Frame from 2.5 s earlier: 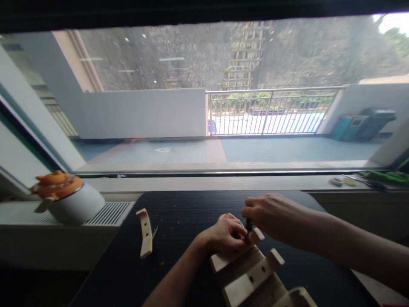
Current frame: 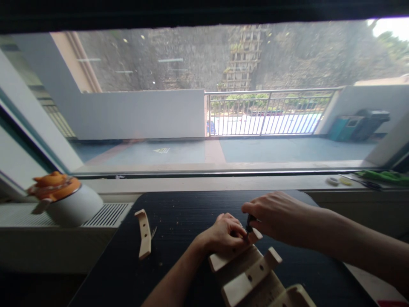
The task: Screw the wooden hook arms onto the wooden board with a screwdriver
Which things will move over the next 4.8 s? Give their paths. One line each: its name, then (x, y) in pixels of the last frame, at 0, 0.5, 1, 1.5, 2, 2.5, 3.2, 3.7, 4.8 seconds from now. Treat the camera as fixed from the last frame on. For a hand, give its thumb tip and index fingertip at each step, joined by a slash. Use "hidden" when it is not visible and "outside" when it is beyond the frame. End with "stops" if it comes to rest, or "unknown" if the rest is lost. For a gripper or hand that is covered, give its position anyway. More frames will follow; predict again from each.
black-handled screwdriver: (249, 225) (248, 225) (249, 225) (249, 227) (250, 227) (250, 230) (251, 227) (251, 229) (246, 211)
wooden board with attached hook arms: (252, 281) (253, 280) (253, 280) (253, 280) (253, 280) (254, 281) (252, 275) (245, 272) (236, 249)
left hand: (248, 244)/(246, 246) (248, 244)/(246, 246) (240, 240)/(246, 246) (239, 238)/(247, 245) (239, 238)/(247, 244) (239, 239)/(247, 246) (241, 244)/(247, 246) (241, 256)/(246, 242) (239, 231)/(241, 231)
right hand: (257, 220)/(255, 224) (259, 217)/(256, 225) (262, 222)/(256, 229) (261, 224)/(258, 232) (260, 222)/(258, 229) (262, 225)/(261, 235) (256, 221)/(248, 223) (251, 221)/(242, 219) (246, 205)/(236, 197)

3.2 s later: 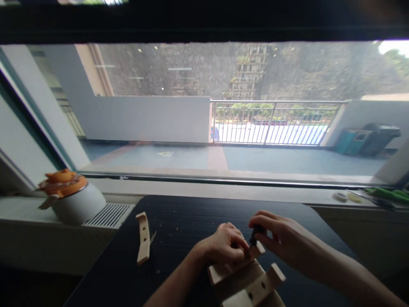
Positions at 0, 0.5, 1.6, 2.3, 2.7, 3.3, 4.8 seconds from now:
black-handled screwdriver: (254, 239) (254, 240) (249, 222) stops
wooden board with attached hook arms: (253, 292) (247, 287) (237, 261) (237, 263) stops
left hand: (243, 256)/(249, 259) (243, 270)/(248, 255) (240, 242)/(243, 242) (242, 242)/(244, 242) (243, 241)/(244, 242) (242, 242)/(244, 243) (242, 242)/(245, 246)
right hand: (259, 232)/(251, 234) (255, 232)/(245, 229) (249, 214)/(239, 206) stops

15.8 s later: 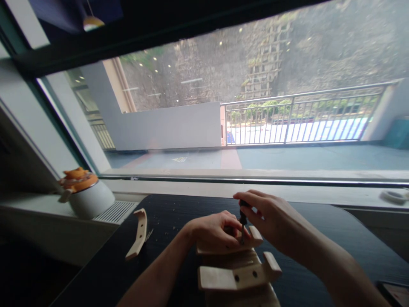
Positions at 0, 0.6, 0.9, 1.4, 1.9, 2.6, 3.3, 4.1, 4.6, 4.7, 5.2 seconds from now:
black-handled screwdriver: (243, 217) (243, 215) (241, 214) (242, 214) (242, 214) (238, 210) (247, 219) (252, 267) outside outside outside
wooden board with attached hook arms: (235, 279) (235, 279) (235, 279) (237, 279) (235, 277) (236, 278) (244, 283) outside (266, 298) (268, 299) (267, 304)
left hand: (240, 247)/(249, 247) (237, 250)/(245, 241) (240, 253)/(242, 239) (241, 261)/(234, 238) (236, 245)/(230, 239) (236, 245)/(232, 237) (236, 247)/(232, 241) outside/(224, 275) outside outside outside/(242, 290)
right hand: (244, 207)/(232, 204) (244, 208)/(235, 201) (241, 206)/(233, 198) (242, 206)/(234, 199) (242, 207)/(234, 199) (238, 206)/(230, 200) (252, 214)/(250, 222) unknown

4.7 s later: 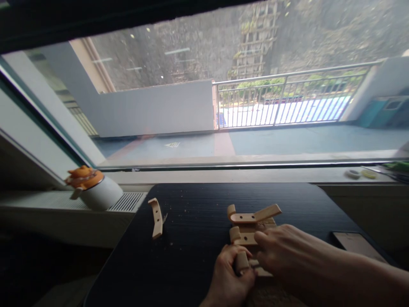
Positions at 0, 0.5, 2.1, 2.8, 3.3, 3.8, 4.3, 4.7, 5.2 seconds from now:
black-handled screwdriver: (259, 264) (254, 263) hidden (253, 241) (258, 230) stops
wooden board with attached hook arms: (262, 251) (262, 253) (263, 256) (269, 246) (270, 236) stops
left hand: (251, 273)/(251, 258) (248, 273)/(245, 248) (251, 272)/(249, 257) (253, 247)/(252, 238) (254, 244)/(254, 236) (253, 243)/(251, 229) (254, 243)/(253, 233) stops

